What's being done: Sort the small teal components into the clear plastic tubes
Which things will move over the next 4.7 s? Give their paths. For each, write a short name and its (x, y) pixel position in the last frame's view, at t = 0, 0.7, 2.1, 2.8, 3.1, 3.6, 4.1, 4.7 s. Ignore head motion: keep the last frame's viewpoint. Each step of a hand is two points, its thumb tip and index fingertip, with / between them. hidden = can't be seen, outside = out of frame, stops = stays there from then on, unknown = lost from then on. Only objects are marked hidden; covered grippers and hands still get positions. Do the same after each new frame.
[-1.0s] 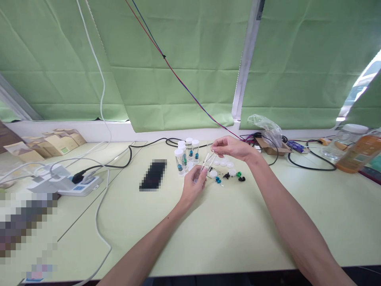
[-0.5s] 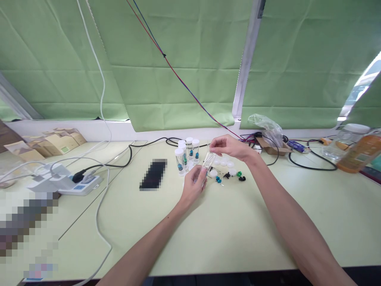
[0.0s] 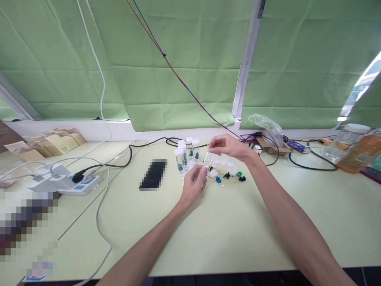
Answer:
clear plastic tube: (207, 162) (199, 165) (201, 160) stops
white tube cap: (213, 173) (212, 170) hidden hidden hidden hidden (206, 150) (206, 151)
right hand: (210, 152)/(211, 151) (213, 179)/(212, 173) (207, 150)/(205, 149) (205, 149)/(200, 148) (205, 149)/(200, 150) (201, 148)/(202, 155) (197, 152)/(202, 156) (199, 155)/(204, 158)

